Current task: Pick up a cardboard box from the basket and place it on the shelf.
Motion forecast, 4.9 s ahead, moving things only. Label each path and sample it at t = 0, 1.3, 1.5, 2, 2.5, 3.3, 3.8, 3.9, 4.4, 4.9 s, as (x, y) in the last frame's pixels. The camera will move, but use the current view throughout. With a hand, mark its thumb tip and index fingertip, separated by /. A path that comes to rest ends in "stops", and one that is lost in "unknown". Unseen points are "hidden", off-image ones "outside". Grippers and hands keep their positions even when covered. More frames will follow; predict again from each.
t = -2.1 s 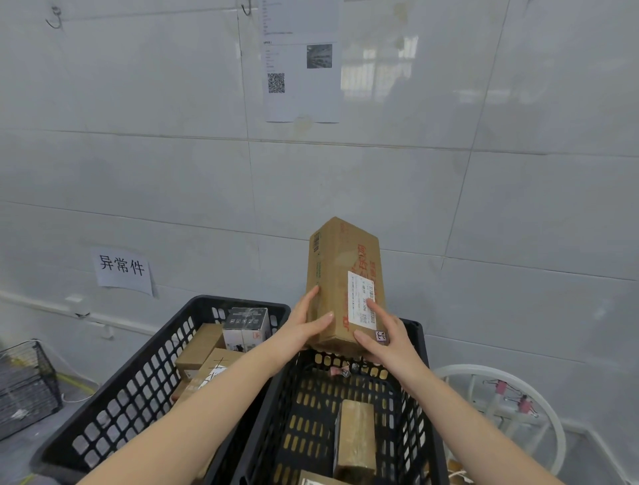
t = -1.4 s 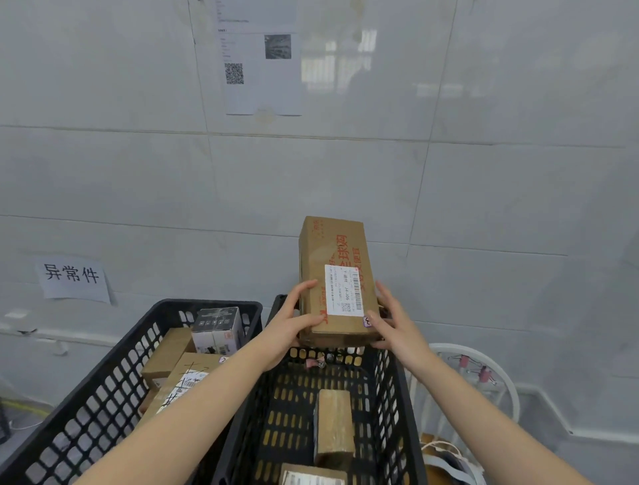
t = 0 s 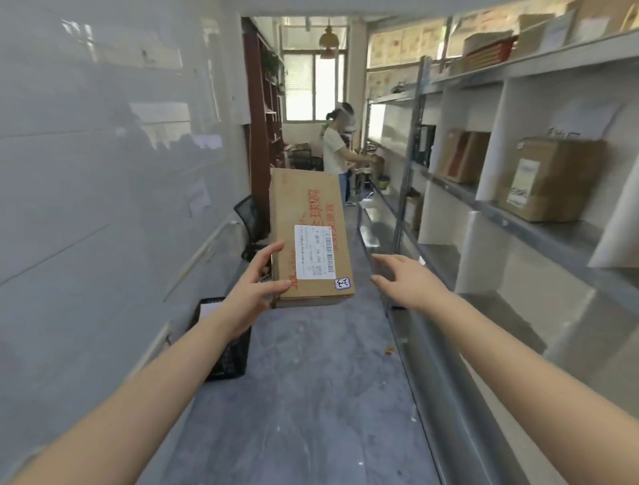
tall cardboard box with red print: (310, 237) (386, 168) (387, 172) (366, 174) (381, 184) (437, 233) (444, 251) (444, 251) (436, 224) (436, 224)
left hand: (294, 283)/(287, 242) (407, 224)/(426, 203) (409, 231)/(426, 211) (397, 232)/(414, 215) (408, 249)/(425, 236) (460, 283)/(474, 268) (463, 297)/(472, 285) (463, 297)/(470, 286) (446, 284)/(459, 275) (426, 247)/(448, 240)
right hand: (371, 275)/(373, 253) (467, 252)/(490, 242) (461, 256)/(483, 248) (432, 263)/(454, 265) (425, 258)/(445, 257) (477, 297)/(487, 282) (481, 315)/(487, 298) (481, 315)/(488, 302) (461, 299)/(477, 295) (441, 251)/(465, 254)

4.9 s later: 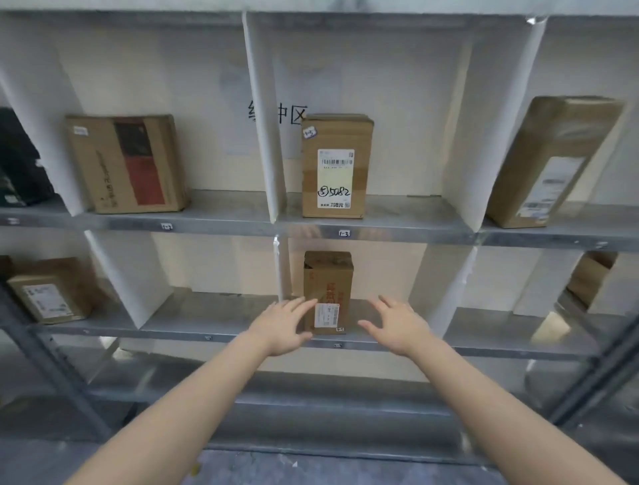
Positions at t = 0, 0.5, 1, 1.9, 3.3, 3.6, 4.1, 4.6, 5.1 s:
left hand: (314, 330)/(316, 295) (422, 336)/(438, 296) outside unknown
right hand: (361, 317)/(368, 294) (480, 341)/(494, 309) outside unknown

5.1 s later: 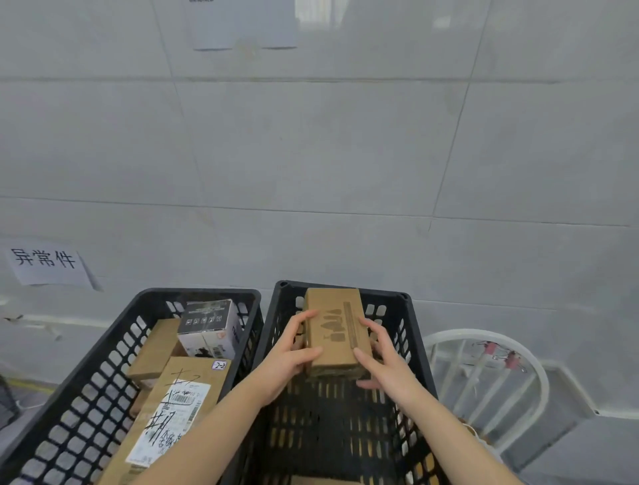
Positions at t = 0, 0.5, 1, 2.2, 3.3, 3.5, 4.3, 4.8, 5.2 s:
small cardboard box with handwritten label: (336, 331) (337, 309) (337, 312) (331, 310) (343, 306) (349, 307) outside hidden hidden
left hand: (325, 349)/(319, 313) (322, 327)/(326, 293) (353, 338)/(325, 290) (328, 327)/(316, 286) (334, 335)/(330, 292) (339, 333)/(334, 291) outside unknown
right hand: (351, 350)/(357, 316) (353, 328)/(359, 295) (353, 329)/(351, 302) (351, 323)/(352, 297) (358, 334)/(360, 304) (377, 326)/(376, 299) outside unknown

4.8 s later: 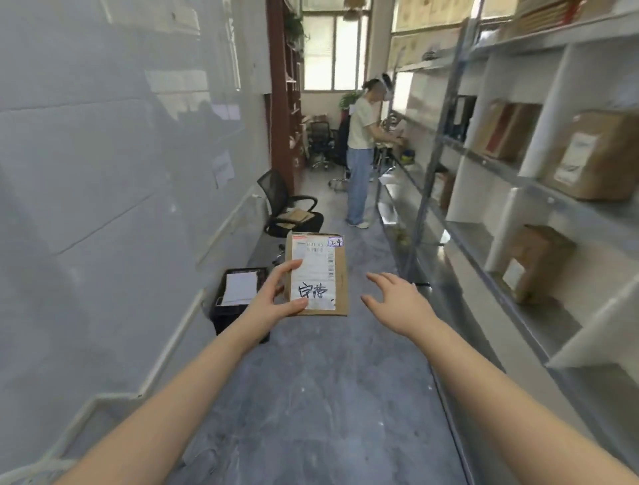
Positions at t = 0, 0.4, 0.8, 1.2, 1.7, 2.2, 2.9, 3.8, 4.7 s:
small cardboard box with handwritten label: (316, 273) (432, 238) (519, 245) outside (635, 359) outside outside outside hidden
left hand: (308, 301)/(302, 262) (415, 254)/(420, 221) (485, 257)/(505, 222) (593, 304)/(629, 267) (599, 366)/(626, 337) (620, 379)/outside (593, 393)/(606, 372) (566, 395)/(588, 383) unknown
right hand: (363, 292)/(368, 270) (466, 268)/(480, 253) (559, 300)/(590, 287) outside outside outside (627, 436)/outside (627, 412)/outside unknown

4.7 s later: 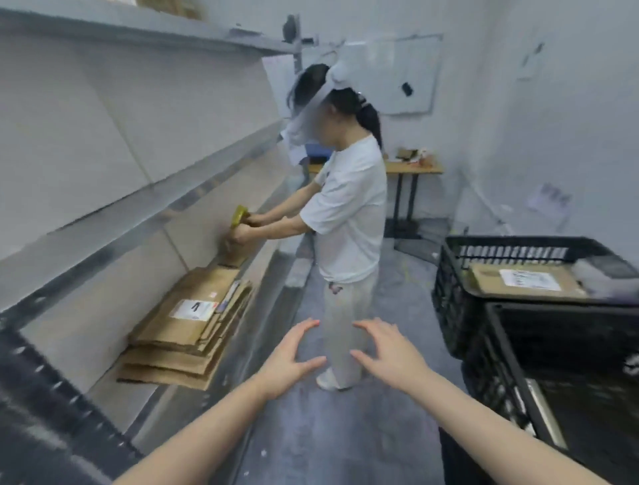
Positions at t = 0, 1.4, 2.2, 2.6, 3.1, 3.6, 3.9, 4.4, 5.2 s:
small cardboard box with printed label: (544, 412) (544, 412) (525, 402) (523, 407) (612, 394) outside outside outside hidden
left hand: (326, 362)/(316, 325) (553, 375)/(588, 374) (521, 381)/(547, 381) (511, 384)/(530, 377) (610, 363)/(619, 365) outside outside outside unknown
right hand: (349, 349)/(354, 322) (575, 407)/(620, 419) (540, 412)/(569, 425) (536, 419)/(558, 428) (621, 421)/outside outside outside outside unknown

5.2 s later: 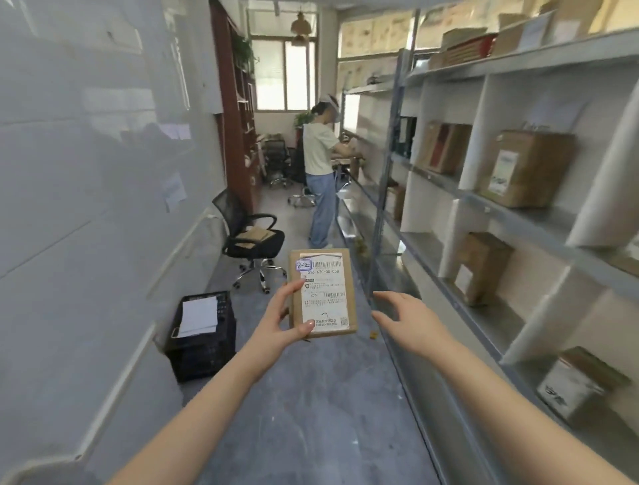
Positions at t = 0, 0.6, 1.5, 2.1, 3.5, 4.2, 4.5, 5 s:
small cardboard box with printed label: (323, 293) (383, 221) (393, 194) (385, 208) (418, 226) stops
left hand: (316, 324)/(304, 280) (369, 230)/(373, 207) (380, 195)/(387, 183) (374, 208)/(383, 200) (403, 229)/(411, 221) (400, 233)/(408, 223) (389, 224)/(398, 215) (372, 214)/(382, 206)
right hand: (372, 310)/(375, 289) (414, 233)/(424, 226) (406, 198)/(415, 195) (397, 219)/(407, 218) (413, 235)/(416, 223) (408, 239)/(415, 229) (397, 229)/(408, 222) (376, 215)/(388, 208)

